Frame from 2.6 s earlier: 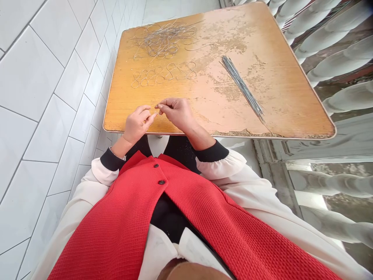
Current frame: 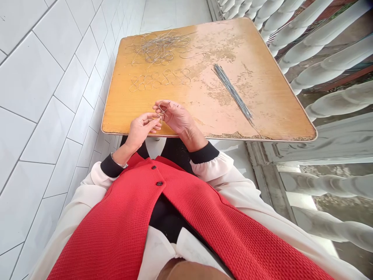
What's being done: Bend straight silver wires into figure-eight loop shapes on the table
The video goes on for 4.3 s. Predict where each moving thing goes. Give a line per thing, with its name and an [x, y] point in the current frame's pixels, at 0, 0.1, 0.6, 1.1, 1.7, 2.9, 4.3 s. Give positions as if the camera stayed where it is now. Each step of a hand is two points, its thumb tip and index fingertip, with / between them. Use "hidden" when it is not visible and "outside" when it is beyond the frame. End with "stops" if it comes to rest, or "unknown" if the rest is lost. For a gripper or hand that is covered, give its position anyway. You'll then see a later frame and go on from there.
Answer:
thin bent silver wire: [162, 115] [162, 114] [160, 114] [158, 114] [152, 114] [153, 115] [152, 112]
left hand: [160, 119]/[159, 117] [160, 118]/[157, 117] [157, 117]/[157, 120] [153, 111]/[152, 114] [153, 105]/[150, 111] [156, 111]/[152, 114] [152, 112]/[150, 115]
right hand: [163, 100]/[157, 104] [164, 100]/[157, 104] [158, 104]/[152, 106] [150, 115]/[156, 121] [151, 120]/[153, 123] [149, 121]/[157, 124] [160, 115]/[157, 113]

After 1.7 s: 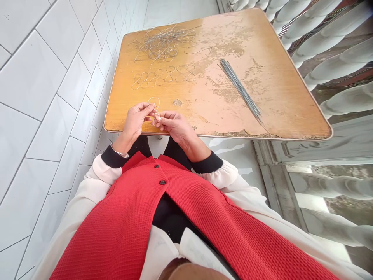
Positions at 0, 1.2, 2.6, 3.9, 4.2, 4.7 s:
thin bent silver wire: [155, 112] [156, 113] [155, 110] [154, 106] [150, 103] [152, 108]
left hand: [156, 103]/[153, 109] [159, 109]/[155, 112] [155, 110]/[153, 113] [158, 106]/[155, 111] [152, 104]/[151, 107] [152, 109]/[152, 111]
right hand: [153, 117]/[156, 121] [152, 119]/[160, 122] [163, 112]/[160, 111] [160, 110]/[153, 108] [156, 109]/[155, 105] [157, 107]/[157, 112]

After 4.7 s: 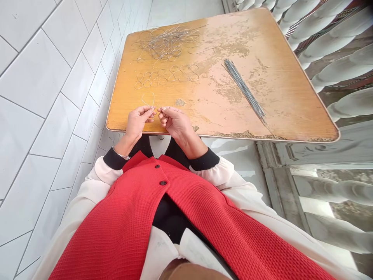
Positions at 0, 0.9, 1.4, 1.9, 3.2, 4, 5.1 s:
right hand: [159, 107]/[159, 111] [158, 115]/[155, 110] [157, 113]/[155, 109] stops

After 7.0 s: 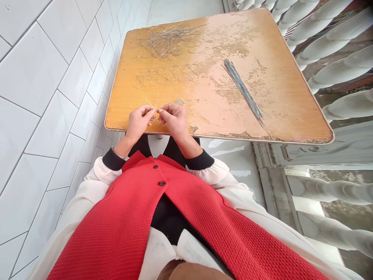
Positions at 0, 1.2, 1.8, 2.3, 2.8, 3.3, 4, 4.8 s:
left hand: [155, 111]/[155, 114] [154, 104]/[153, 112] [150, 114]/[154, 113] [151, 116]/[154, 116] [154, 116]/[157, 118] [153, 114]/[158, 116] [159, 125]/[159, 119] [162, 123]/[159, 117]
right hand: [157, 110]/[159, 116] [153, 113]/[155, 120] [161, 98]/[156, 109] [157, 104]/[155, 101] [157, 104]/[153, 99] [154, 97]/[154, 104] [155, 91]/[160, 103] [156, 92]/[160, 104]

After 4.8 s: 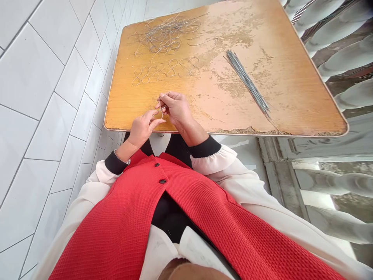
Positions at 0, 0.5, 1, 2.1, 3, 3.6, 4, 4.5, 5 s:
thin bent silver wire: [161, 111] [160, 110] [154, 108] [152, 106] [153, 105] [159, 104] [154, 94] [142, 97] [138, 98]
left hand: [163, 120]/[159, 114] [160, 116]/[159, 112] [155, 114]/[154, 113] [153, 111]/[152, 113] [151, 110]/[151, 113] [156, 108]/[155, 110] [150, 102]/[149, 103] [137, 106]/[133, 107] [138, 101]/[137, 91]
right hand: [155, 89]/[159, 101] [154, 89]/[159, 100] [153, 104]/[156, 109] [154, 110]/[160, 112] [154, 103]/[158, 111] [153, 104]/[161, 108] [151, 95]/[158, 95] [150, 97]/[153, 97] [145, 103]/[142, 95]

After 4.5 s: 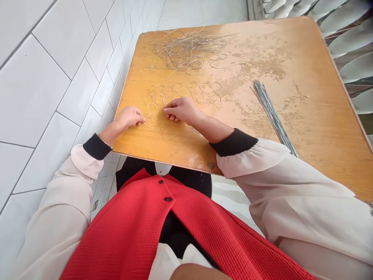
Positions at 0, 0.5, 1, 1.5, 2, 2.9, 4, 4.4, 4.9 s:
left hand: [144, 121]/[141, 124] [146, 117]/[147, 106] [148, 123]/[149, 109] [147, 120]/[144, 100] [148, 126]/[151, 105] [147, 127]/[151, 111] [149, 123]/[152, 112] [143, 118]/[147, 103] [146, 124]/[150, 114]
right hand: [160, 113]/[163, 114] [154, 120]/[151, 110] [145, 126]/[146, 109] [153, 125]/[152, 105] [144, 126]/[146, 105] [144, 127]/[143, 108] [146, 124]/[144, 109] [158, 114]/[154, 106] [152, 120]/[154, 122]

